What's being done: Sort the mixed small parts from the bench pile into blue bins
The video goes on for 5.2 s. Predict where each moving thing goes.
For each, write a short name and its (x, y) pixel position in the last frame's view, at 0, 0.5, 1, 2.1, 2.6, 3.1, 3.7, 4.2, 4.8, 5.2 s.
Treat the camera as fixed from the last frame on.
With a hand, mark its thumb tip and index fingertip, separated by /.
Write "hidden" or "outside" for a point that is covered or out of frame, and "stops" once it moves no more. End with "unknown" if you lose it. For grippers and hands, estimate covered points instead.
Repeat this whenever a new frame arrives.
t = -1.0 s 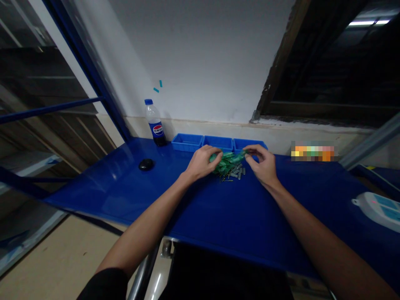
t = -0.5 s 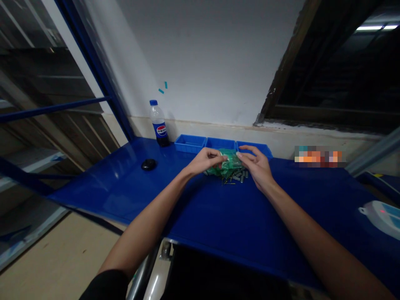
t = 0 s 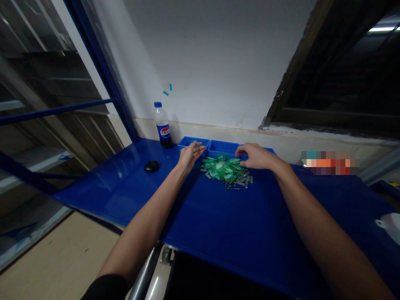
small green plastic bag: (211, 152) (193, 146) (193, 146) hidden hidden hidden hidden hidden hidden hidden
small green plastic bag: hidden (233, 161) (230, 149) hidden hidden hidden hidden hidden hidden hidden
small green plastic bag: hidden hidden hidden (245, 167) (231, 155) (210, 144) hidden hidden hidden hidden
small green plastic bag: hidden hidden hidden hidden hidden hidden (239, 158) (224, 155) hidden hidden
left hand: (198, 142)/(201, 144) (216, 150)/(220, 152) (229, 156)/(227, 152) (212, 144)/(214, 151) (227, 158)/(224, 165) (212, 143)/(212, 150) (213, 151)/(218, 151) (227, 156)/(221, 166) (206, 142)/(209, 144) (212, 143)/(215, 149)
right hand: (241, 162)/(235, 157) (241, 159)/(236, 160) (237, 146)/(234, 145) (256, 170)/(249, 164) (232, 156)/(234, 148) (238, 163)/(234, 157) (244, 157)/(236, 153) (229, 155)/(232, 147) (244, 171)/(239, 166) (249, 166)/(238, 164)

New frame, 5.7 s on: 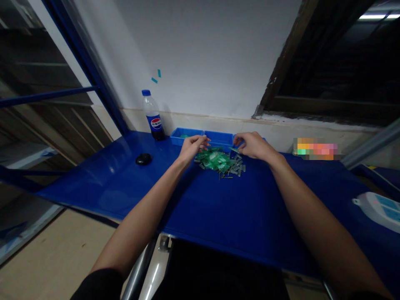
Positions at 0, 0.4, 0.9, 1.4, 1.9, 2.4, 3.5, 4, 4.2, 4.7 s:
small green plastic bag: (235, 151) (225, 147) (195, 134) hidden hidden hidden hidden hidden hidden hidden
left hand: (207, 135)/(210, 142) (221, 152)/(220, 149) (200, 133)/(200, 139) (203, 139)/(205, 138) (211, 141)/(205, 150) (187, 131)/(191, 133) (212, 142)/(210, 150) (198, 140)/(201, 139) (201, 140)/(203, 140) (201, 140)/(204, 140)
right hand: (243, 150)/(233, 146) (232, 148)/(233, 141) (225, 148)/(221, 147) (224, 145)/(220, 145) (222, 140)/(221, 140) (227, 157)/(214, 152) (221, 144)/(220, 136) (219, 162)/(215, 157) (222, 157)/(217, 155) (226, 157)/(219, 156)

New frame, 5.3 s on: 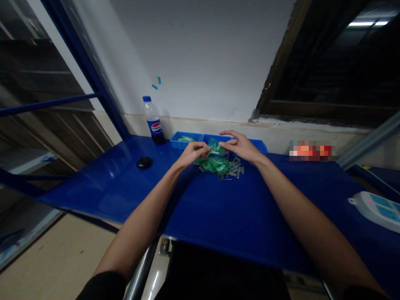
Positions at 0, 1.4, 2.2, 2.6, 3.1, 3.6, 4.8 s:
small green plastic bag: hidden hidden hidden (223, 164) (223, 156) (214, 151) hidden
left hand: (213, 149)/(207, 156) (208, 142)/(209, 144) (196, 136)/(198, 142) (206, 139)/(206, 147) (208, 142)/(208, 147) (213, 148)/(203, 156) (211, 149)/(209, 147)
right hand: (220, 144)/(219, 136) (225, 147)/(219, 144) (218, 170)/(213, 159) (227, 171)/(218, 163) (228, 157)/(224, 154) (222, 148)/(222, 144) (219, 143)/(219, 143)

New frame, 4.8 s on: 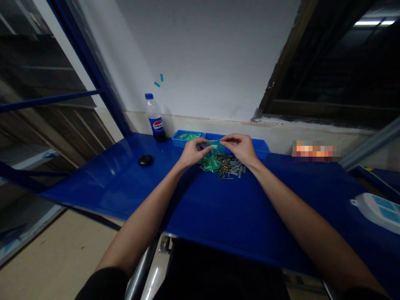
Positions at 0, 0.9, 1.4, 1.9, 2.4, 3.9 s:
small green plastic bag: hidden (204, 158) (206, 152) (211, 149) hidden hidden
left hand: (212, 148)/(211, 145) (202, 151)/(205, 150) (204, 148)/(207, 147) (210, 145)/(203, 152) (203, 143)/(201, 143) (197, 134)/(198, 139)
right hand: (220, 142)/(221, 142) (206, 167)/(202, 162) (210, 161)/(207, 157) (216, 145)/(214, 143) (209, 166)/(204, 157) (212, 155)/(212, 151)

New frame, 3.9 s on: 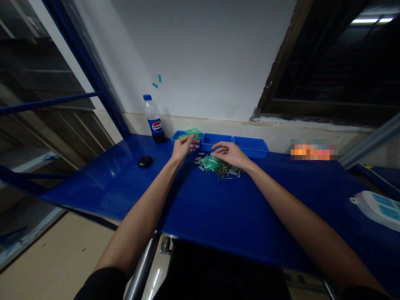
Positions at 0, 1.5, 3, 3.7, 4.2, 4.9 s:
left hand: (196, 134)/(197, 139) (192, 135)/(193, 140) (192, 135)/(192, 139) (199, 145)/(194, 138) (200, 145)/(198, 141) (203, 152)/(206, 151)
right hand: (211, 155)/(211, 151) (214, 154)/(215, 151) (223, 144)/(222, 141) (221, 145)/(219, 143) (226, 151)/(224, 149) (224, 154)/(222, 152)

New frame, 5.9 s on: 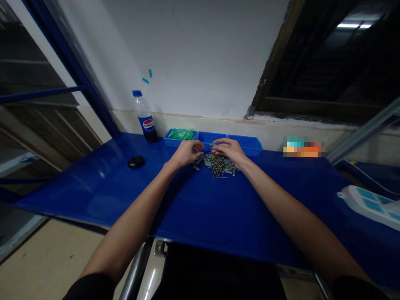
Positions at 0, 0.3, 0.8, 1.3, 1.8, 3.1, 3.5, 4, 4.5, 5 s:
grey wall plug: hidden hidden (198, 152) (217, 147) (222, 142) hidden hidden hidden hidden hidden
grey wall plug: hidden hidden hidden hidden hidden hidden (202, 155) (215, 146) (219, 142) hidden
left hand: (203, 155)/(204, 151) (194, 159)/(199, 155) (198, 155)/(200, 150) (216, 153)/(216, 145) (191, 156)/(196, 155) (188, 165)/(196, 158) (198, 155)/(208, 152) (216, 148)/(217, 142) (197, 172)/(199, 165) (197, 160)/(204, 157)
right hand: (213, 148)/(213, 144) (216, 146)/(215, 139) (220, 145)/(219, 142) (217, 148)/(216, 148) (223, 139)/(223, 135) (219, 143)/(218, 138) (218, 146)/(216, 143) (215, 149)/(214, 146) (221, 142)/(220, 138) (220, 145)/(219, 142)

